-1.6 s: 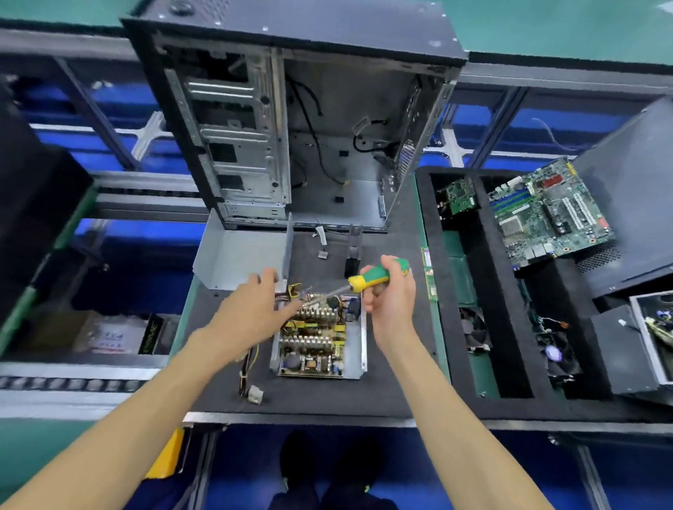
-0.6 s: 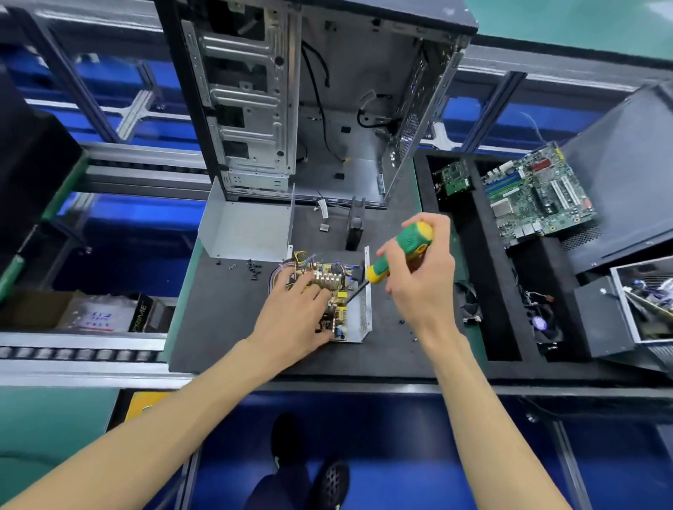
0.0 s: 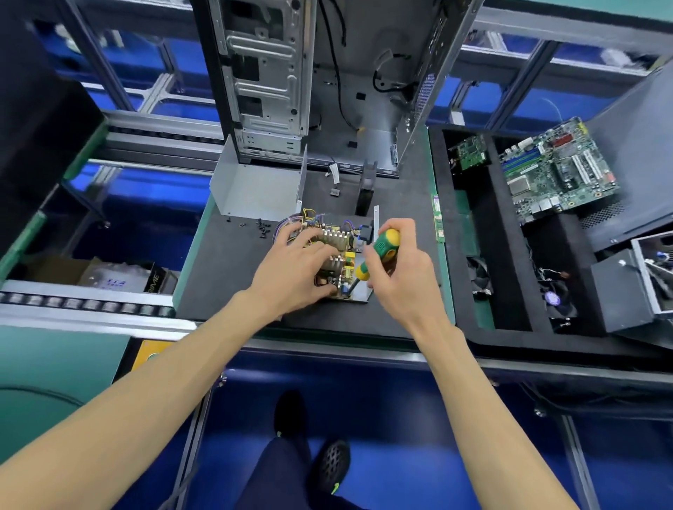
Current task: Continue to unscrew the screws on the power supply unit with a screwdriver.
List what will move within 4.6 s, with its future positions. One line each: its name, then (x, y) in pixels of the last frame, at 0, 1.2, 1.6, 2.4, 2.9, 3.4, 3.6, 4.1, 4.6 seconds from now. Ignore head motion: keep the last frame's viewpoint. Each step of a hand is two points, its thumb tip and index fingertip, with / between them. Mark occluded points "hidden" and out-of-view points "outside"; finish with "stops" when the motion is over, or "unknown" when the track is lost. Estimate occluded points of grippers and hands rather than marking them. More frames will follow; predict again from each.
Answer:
right hand: (366, 247)/(381, 235) (369, 254)/(385, 245) (363, 239)/(374, 236) (357, 239)/(347, 210) (361, 244)/(353, 224) (351, 244)/(340, 213) (350, 238)/(343, 216) (354, 238)/(360, 235) (362, 240)/(365, 225)

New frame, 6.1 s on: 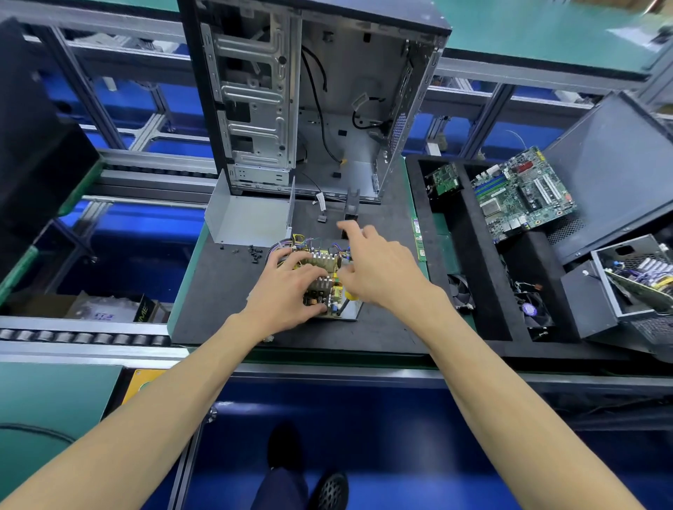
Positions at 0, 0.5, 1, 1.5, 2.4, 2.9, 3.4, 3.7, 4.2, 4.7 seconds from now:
green and yellow screwdriver: (347, 280) (351, 283) (350, 281) (347, 281) (347, 275) (352, 275) (353, 274) (354, 275) (379, 250) (467, 231)
left hand: (325, 305)/(323, 275) (325, 306)/(323, 274) (325, 307)/(323, 275) (324, 306)/(322, 275) (326, 306)/(323, 274) (324, 305)/(323, 275) (324, 304)/(322, 273) (324, 304)/(323, 274) (302, 239)/(319, 237) (387, 267)/(373, 279)
right hand: (344, 261)/(342, 225) (354, 252)/(362, 243) (352, 267)/(344, 240) (333, 265)/(336, 243) (336, 252)/(339, 232) (347, 271)/(350, 253) (349, 274)/(351, 256) (347, 275)/(351, 258) (402, 228)/(401, 214) (508, 205)/(501, 196)

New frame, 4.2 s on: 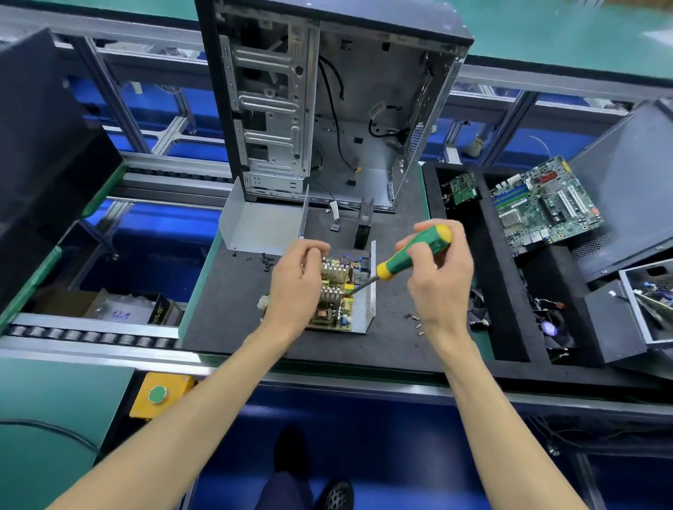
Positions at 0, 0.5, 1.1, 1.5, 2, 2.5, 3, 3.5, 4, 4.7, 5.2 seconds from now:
green and yellow screwdriver: (391, 268) (484, 250) (504, 313) (474, 278) (334, 276) (309, 302) (305, 304) (301, 305) (300, 294) (304, 300) (301, 303)
bundle of colored power supply wires: (287, 265) (287, 265) (287, 265) (287, 265) (279, 276) (275, 286) (272, 287) (270, 290) stops
left hand: (313, 252)/(330, 250) (399, 283)/(384, 295) (420, 310)/(423, 310) (416, 288)/(423, 289) (291, 294)/(280, 270) (290, 290)/(293, 302) (289, 290)/(290, 304) (289, 289)/(289, 306) (289, 290)/(287, 308) stops
right hand: (415, 246)/(415, 232) (529, 224)/(522, 214) (541, 300)/(536, 290) (501, 261)/(494, 260) (333, 257)/(345, 244) (304, 294)/(314, 278) (300, 301)/(312, 284) (296, 297)/(309, 279) (294, 282)/(304, 270) (299, 280)/(311, 276) (290, 283)/(295, 272)

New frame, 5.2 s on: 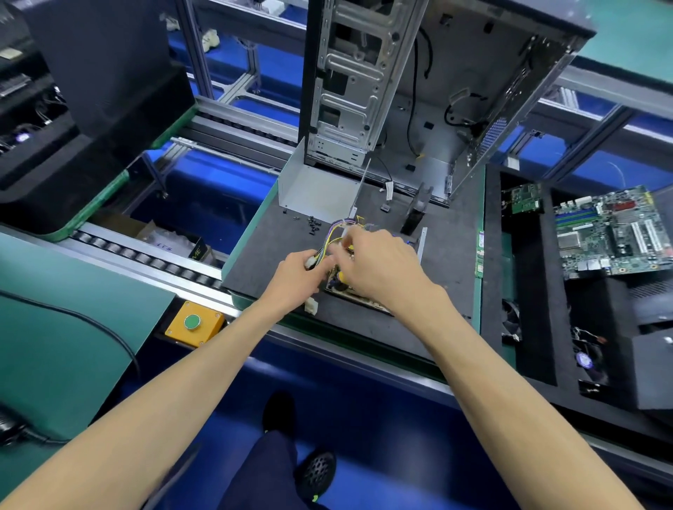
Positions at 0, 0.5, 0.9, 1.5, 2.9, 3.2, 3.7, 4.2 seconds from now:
right hand: (341, 246)/(346, 237) (336, 239)/(341, 231) (329, 246)/(324, 223) (333, 239)/(341, 229) (337, 247)/(328, 223) (342, 243)/(335, 214) (342, 251)/(354, 224) (338, 244)/(347, 222)

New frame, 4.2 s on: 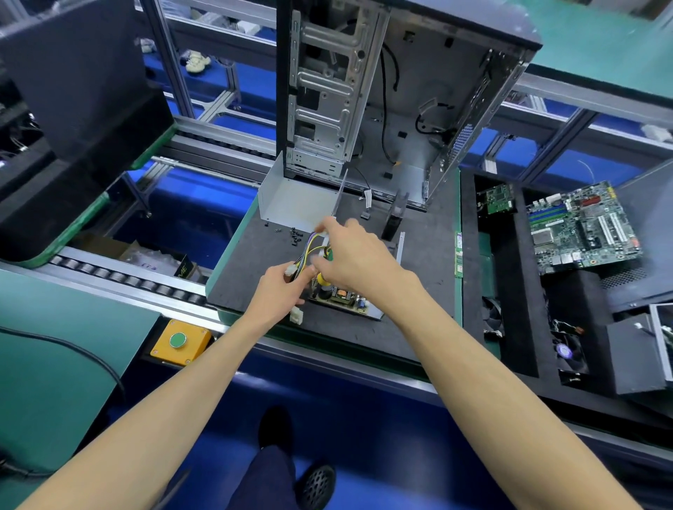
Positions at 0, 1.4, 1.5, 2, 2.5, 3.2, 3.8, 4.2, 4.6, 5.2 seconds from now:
green and yellow screwdriver: (325, 267) (334, 271) (333, 274) (331, 274) (330, 276) (329, 278) (332, 276) (339, 269) (366, 234) (402, 212)
left hand: (313, 263)/(312, 278) (313, 265)/(312, 277) (313, 265)/(312, 276) (313, 265)/(312, 276) (313, 266)/(311, 278) (313, 265)/(312, 277) (313, 264)/(312, 276) (306, 259)/(309, 274) (279, 215)/(299, 220) (374, 249)/(359, 255)
right hand: (316, 254)/(325, 232) (327, 263)/(335, 253) (326, 267)/(334, 259) (324, 265)/(335, 261) (323, 267)/(332, 266) (322, 269)/(331, 268) (327, 267)/(336, 264) (335, 257)/(344, 254) (383, 208)/(395, 205) (416, 171)/(414, 189)

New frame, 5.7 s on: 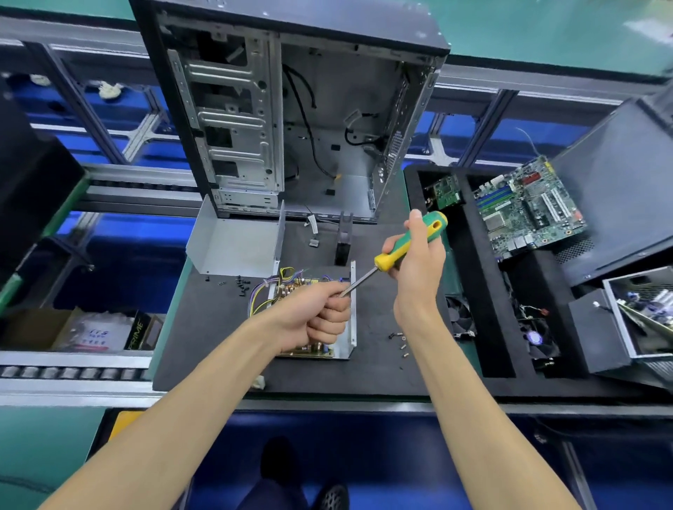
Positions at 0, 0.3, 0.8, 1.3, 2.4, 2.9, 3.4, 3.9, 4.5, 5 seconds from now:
green and yellow screwdriver: (387, 260) (430, 272) (448, 295) (432, 278) (456, 333) (443, 316) (348, 288) (334, 297) (330, 288) (346, 250)
bundle of colored power supply wires: (256, 300) (256, 300) (256, 300) (256, 300) (256, 300) (256, 300) (249, 315) (239, 289) (262, 301) hidden
left hand: (346, 294)/(329, 303) (365, 300)/(376, 303) (387, 294)/(412, 303) (379, 298)/(402, 313) (416, 330)/(398, 332) (406, 314)/(390, 320) (290, 278)/(263, 280) (279, 251)/(274, 256) (304, 272)/(294, 279) (291, 290)/(285, 290)
right hand: (414, 212)/(404, 229) (452, 230)/(441, 243) (469, 257)/(457, 266) (455, 246)/(446, 256) (471, 295)/(463, 304) (458, 272)/(450, 288) (368, 238)/(343, 266) (337, 245)/(327, 279) (340, 243)/(326, 267) (377, 210)/(360, 234)

